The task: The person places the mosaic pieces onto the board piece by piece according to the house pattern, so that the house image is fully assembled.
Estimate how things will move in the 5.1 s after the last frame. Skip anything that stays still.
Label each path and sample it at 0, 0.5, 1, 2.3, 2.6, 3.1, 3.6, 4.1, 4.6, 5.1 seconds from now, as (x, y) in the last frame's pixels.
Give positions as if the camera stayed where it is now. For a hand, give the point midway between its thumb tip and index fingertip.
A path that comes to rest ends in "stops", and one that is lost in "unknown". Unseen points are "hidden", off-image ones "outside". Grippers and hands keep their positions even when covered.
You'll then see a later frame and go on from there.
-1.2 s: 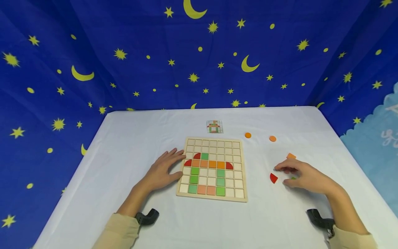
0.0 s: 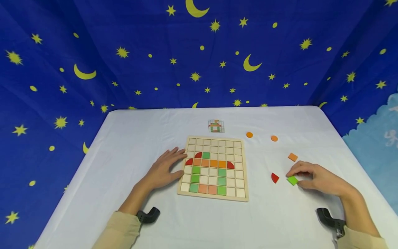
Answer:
green square tile: (293, 181) (291, 180) (288, 174) (257, 160) (247, 158) (237, 156) (228, 154) (221, 155) (216, 155) (214, 156)
right hand: (291, 179) (289, 180) (286, 174) (255, 160) (245, 158) (234, 156) (226, 155) (219, 155) (214, 155) (212, 156)

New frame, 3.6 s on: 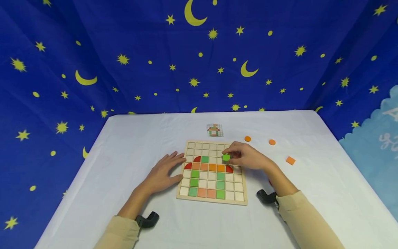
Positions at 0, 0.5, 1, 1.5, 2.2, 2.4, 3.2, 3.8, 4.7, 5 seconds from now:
green square tile: (226, 158) (220, 158) (215, 159) stops
right hand: (224, 158) (217, 158) (213, 158) (211, 160) (212, 159) (216, 157) (234, 156) (257, 164) (269, 178) (268, 177)

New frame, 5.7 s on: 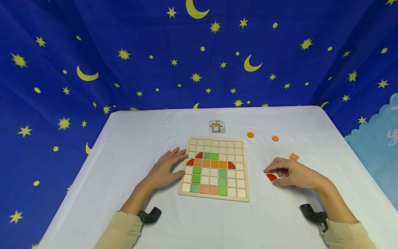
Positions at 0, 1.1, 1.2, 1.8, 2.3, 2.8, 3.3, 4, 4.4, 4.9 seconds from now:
red quarter-circle tile: (272, 177) (269, 169) (267, 167) (258, 160) (250, 158) (242, 155) (233, 151) (224, 155) stops
right hand: (268, 178) (266, 170) (265, 168) (255, 162) (247, 159) (239, 157) (230, 153) (220, 156) stops

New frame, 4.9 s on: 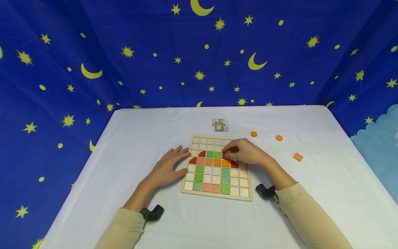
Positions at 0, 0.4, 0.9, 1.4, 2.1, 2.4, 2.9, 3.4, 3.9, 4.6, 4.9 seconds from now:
orange square tile: (298, 157) (298, 157) (298, 157) (298, 157) (298, 157) (299, 158) (297, 159) (295, 158) (288, 159) (263, 155) (254, 153)
right hand: (222, 154) (230, 151) (249, 149) (273, 149) (297, 155) (297, 158) (295, 158) (294, 158) (285, 158) (261, 155) (253, 153)

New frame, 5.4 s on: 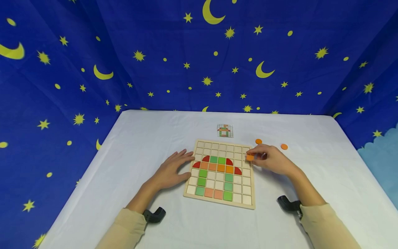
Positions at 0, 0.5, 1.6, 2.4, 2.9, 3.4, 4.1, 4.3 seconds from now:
orange square tile: (250, 158) (241, 156) (238, 154) (231, 151) (226, 150) (223, 153) stops
right hand: (248, 159) (241, 155) (236, 153) (229, 151) (224, 151) stops

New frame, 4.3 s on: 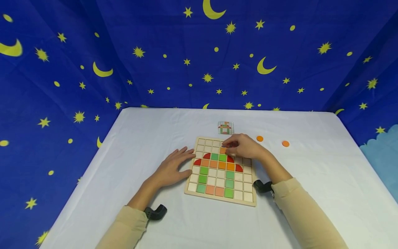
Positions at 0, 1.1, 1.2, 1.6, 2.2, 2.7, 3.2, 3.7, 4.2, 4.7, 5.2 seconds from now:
orange round tile: (260, 138) (260, 138) (260, 138) (260, 138) (259, 141) (258, 141) (254, 141) (248, 139) (240, 138) (232, 139) (226, 142)
right hand: (223, 148) (255, 136) (257, 135) (259, 137) (258, 141) (257, 141) (253, 141) (247, 140) (239, 139) (231, 139) (224, 142)

